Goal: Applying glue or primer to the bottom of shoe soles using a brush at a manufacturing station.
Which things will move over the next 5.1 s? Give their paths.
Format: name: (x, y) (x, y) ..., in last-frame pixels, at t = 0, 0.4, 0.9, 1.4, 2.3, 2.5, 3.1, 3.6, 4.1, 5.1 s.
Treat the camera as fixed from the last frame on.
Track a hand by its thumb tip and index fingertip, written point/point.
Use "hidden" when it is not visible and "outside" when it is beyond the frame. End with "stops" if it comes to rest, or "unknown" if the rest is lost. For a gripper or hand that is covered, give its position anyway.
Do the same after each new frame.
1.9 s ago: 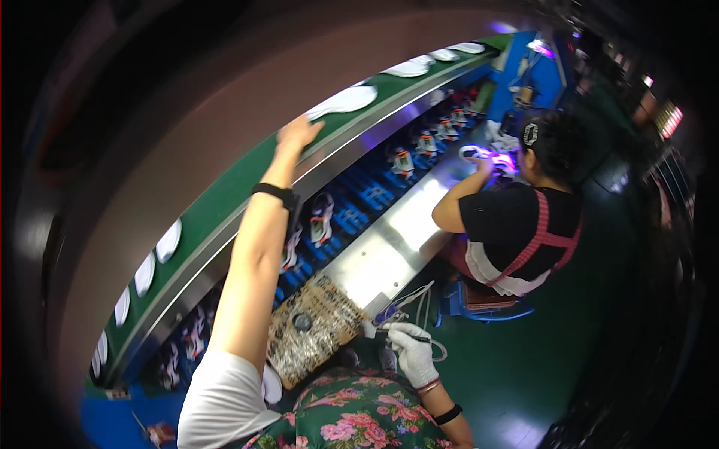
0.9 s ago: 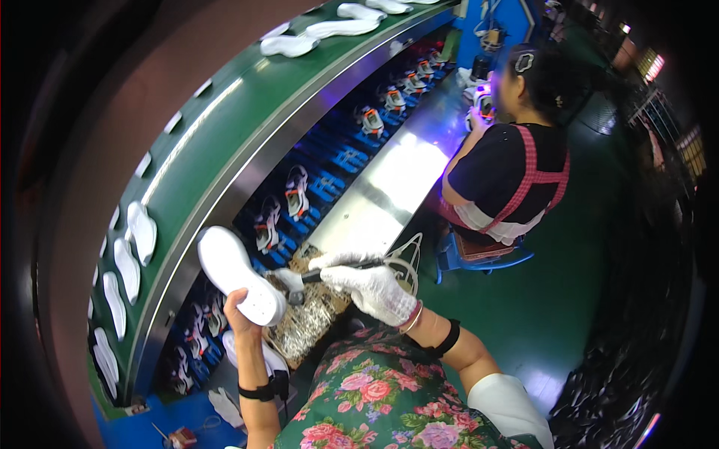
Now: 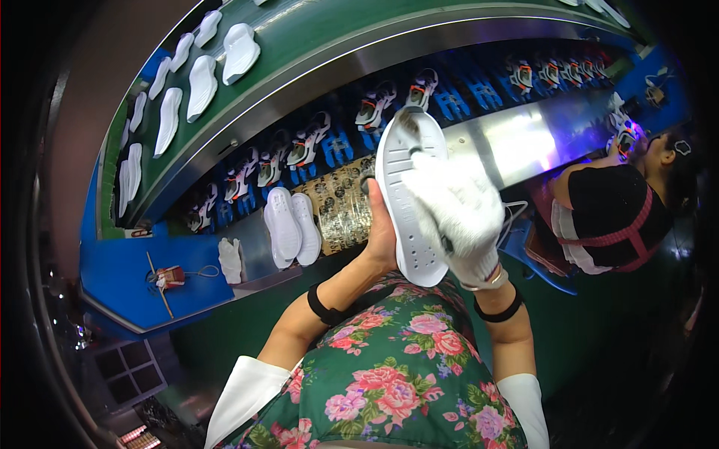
black-handled glue brush: (422, 159) (388, 181) (399, 184) (376, 218) (393, 230) (394, 245) (443, 185) (450, 202) (452, 154) (441, 227)
white shoe sole: (411, 196) (394, 197) (376, 190) (363, 175) (373, 162) (388, 167) (409, 179) (409, 194) (429, 198) (399, 189)
left hand: (361, 179)/(426, 170) (346, 178)/(409, 167) (329, 179)/(385, 159) (317, 162)/(393, 168) (322, 141)/(399, 142) (336, 134)/(412, 146) (405, 167)/(427, 159) (379, 201)/(421, 186) (395, 192)/(441, 186) (362, 191)/(422, 164)
right hand: (425, 197)/(417, 182) (408, 215)/(395, 201) (412, 222)/(410, 209) (394, 240)/(388, 236) (406, 259)/(400, 251) (415, 271)/(410, 260) (454, 195)/(453, 184) (458, 217)/(460, 204) (463, 202)/(456, 176) (451, 249)/(454, 237)

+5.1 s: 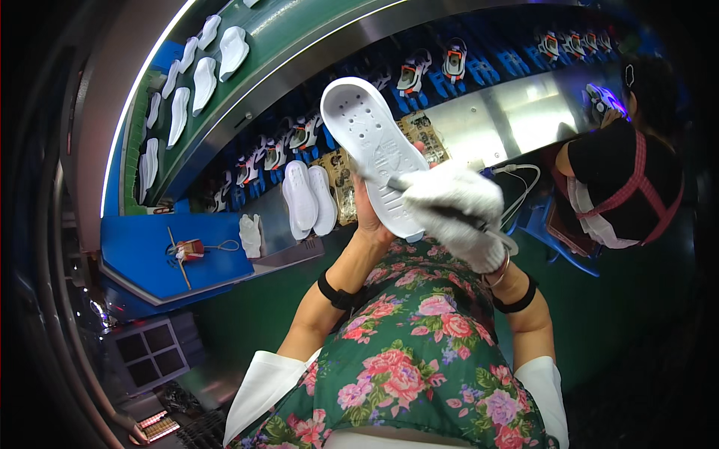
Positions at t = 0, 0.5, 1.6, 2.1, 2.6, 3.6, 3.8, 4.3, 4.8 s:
black-handled glue brush: (399, 184) (413, 184) (399, 157) (408, 166) (411, 160) (429, 113) (432, 139) (451, 163) (478, 170)
white shoe sole: (376, 157) (380, 148) (385, 105) (384, 95) (403, 106) (401, 140) (377, 119) (306, 4) (306, 4)
left hand: (342, 161)/(398, 133) (338, 154)/(411, 129) (347, 108)/(408, 95) (340, 99)/(400, 87) (359, 105)/(417, 101) (375, 131)/(421, 134) (343, 121)/(398, 118) (286, 43)/(331, 20) outside
right hand: (413, 206)/(411, 193) (431, 215)/(423, 203) (409, 174)/(403, 159) (423, 179)/(422, 169) (432, 183)/(426, 171) (439, 132)/(437, 122) (445, 149)/(443, 137) (458, 168)/(459, 160) (481, 178)/(482, 169)

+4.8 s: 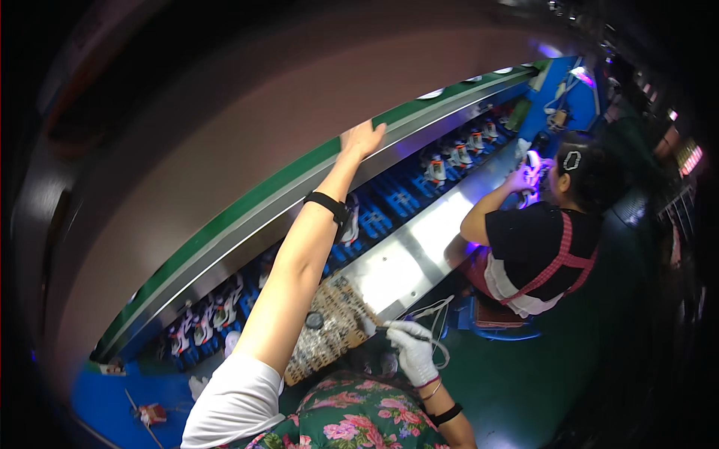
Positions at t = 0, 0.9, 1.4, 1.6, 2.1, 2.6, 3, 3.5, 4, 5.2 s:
black-handled glue brush: (388, 329) (404, 302) (345, 324) (343, 325) (315, 337) (322, 326) (317, 335) (324, 369) (333, 366) (345, 330)
white shoe sole: (367, 145) (254, 288) (338, 369) (332, 356) (327, 339) (310, 349) (305, 336) (301, 323) (310, 316) (316, 330)
left hand: (386, 126)/(372, 109) (189, 263)/(190, 249) (306, 333)/(358, 340) (295, 330)/(351, 334) (289, 327)/(340, 307) (270, 327)/(323, 307) (265, 321)/(315, 301) (256, 314)/(311, 297) (265, 292)/(323, 283) (296, 340)/(327, 318)
right hand: (392, 334)/(391, 327) (418, 308)/(422, 300) (359, 331)/(353, 317) (358, 333)/(353, 323) (336, 362)/(318, 354) (340, 345)/(332, 336) (339, 359)/(330, 350) (348, 381)/(338, 376) (348, 380)/(341, 378) (359, 339)/(357, 333)

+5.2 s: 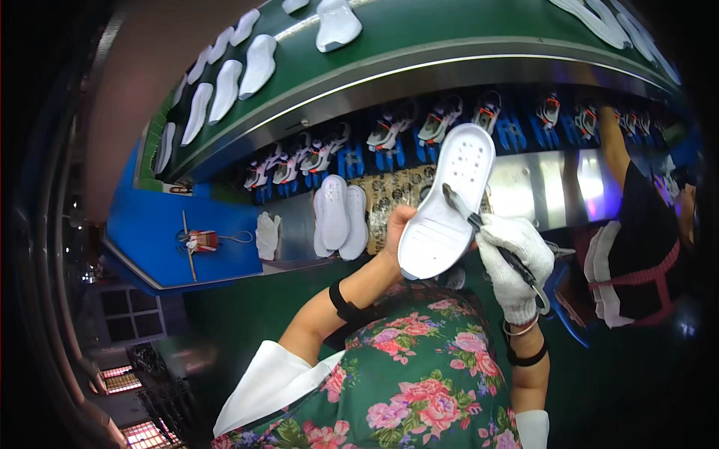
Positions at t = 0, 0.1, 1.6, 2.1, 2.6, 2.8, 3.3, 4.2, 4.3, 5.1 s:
black-handled glue brush: (476, 221) (480, 219) (453, 219) (467, 221) (443, 246) (456, 226) (456, 259) (547, 222) (528, 222) (536, 257)
white shoe sole: (447, 202) (453, 200) (443, 171) (435, 163) (450, 152) (464, 156) (485, 161) (413, 40) (391, 11) (368, 4)
left hand: (407, 206)/(454, 198) (417, 195)/(463, 198) (410, 168)/(477, 167) (400, 155)/(476, 163) (409, 136)/(477, 146) (429, 134)/(483, 148) (452, 140)/(502, 161) (357, 34)/(432, 27) (358, 22)/(413, 12) (611, 50)/(604, 29)
right hand: (484, 240)/(489, 231) (485, 237)/(492, 228) (472, 248)/(473, 236) (471, 256)/(470, 246) (460, 268)/(461, 259) (465, 261)/(462, 251) (473, 279)/(475, 272) (551, 233)/(557, 223) (537, 233)/(542, 223) (541, 264)/(544, 255)

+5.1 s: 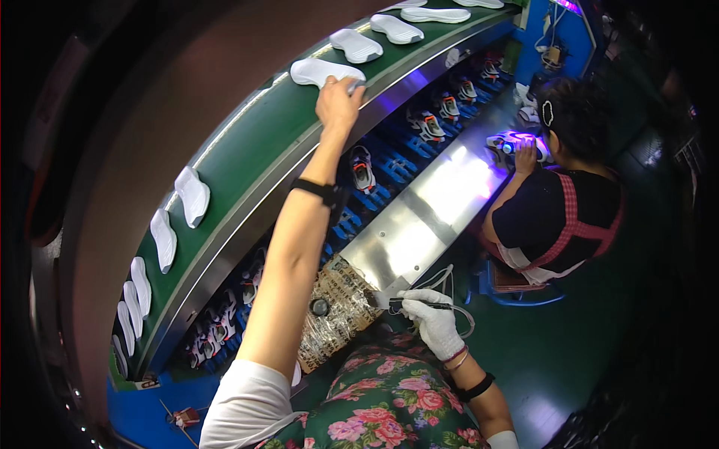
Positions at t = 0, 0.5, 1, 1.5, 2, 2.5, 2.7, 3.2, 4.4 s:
black-handled glue brush: (399, 303) (403, 283) (327, 325) (291, 321) (290, 310) (292, 347) (299, 329) (309, 350) (328, 316)
white shoe sole: (326, 74) (259, 297) (315, 367) (276, 357) (280, 346) (279, 324) (277, 324) (272, 322) (314, 317)
left hand: (361, 91)/(348, 77) (200, 260)/(193, 253) (295, 322)/(337, 323) (264, 329)/(310, 313) (266, 322)/(311, 297) (264, 307)/(307, 286) (256, 305)/(307, 288) (248, 300)/(293, 280) (323, 306)/(341, 298)
right hand: (408, 304)/(405, 297) (415, 286)/(414, 277) (340, 325)/(332, 314) (308, 334)/(299, 321) (308, 333)/(295, 326) (314, 352)/(305, 346) (319, 351)/(308, 347) (329, 359)/(318, 354) (340, 324)/(334, 319)

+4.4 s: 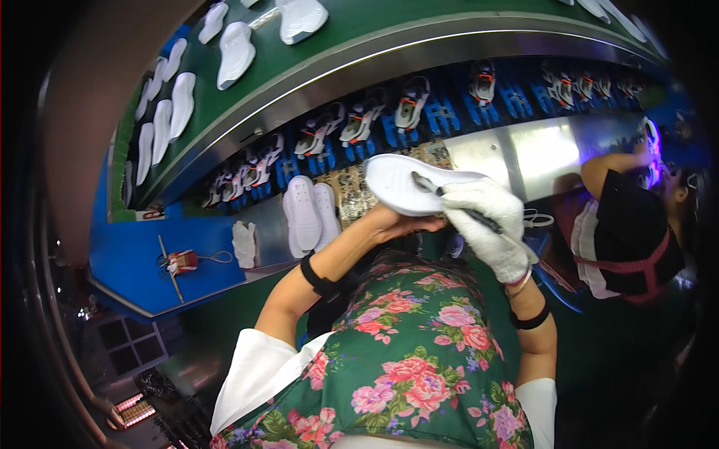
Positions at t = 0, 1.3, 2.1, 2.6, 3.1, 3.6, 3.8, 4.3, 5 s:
black-handled glue brush: (444, 193) (443, 183) (450, 195) (434, 228) (428, 224) (473, 179) (485, 136) (502, 204) (508, 222)
white shoe sole: (425, 186) (433, 162) (424, 137) (432, 136) (443, 135) (439, 165) (448, 165) (405, 70) outside
left hand: (416, 183)/(436, 185) (398, 160)/(452, 161) (380, 128)/(458, 136) (384, 121)/(450, 132) (400, 121)/(453, 132) (405, 151)/(454, 162) (411, 147)/(461, 161) (340, 74)/(421, 65) (520, 1)/outside
right hand: (452, 209)/(451, 199) (460, 209)/(458, 197) (453, 228)/(455, 215) (450, 244)/(451, 237) (442, 248)/(443, 238) (483, 187)/(482, 176) (488, 170)/(487, 156) (516, 215)/(522, 202) (519, 231)/(523, 222)

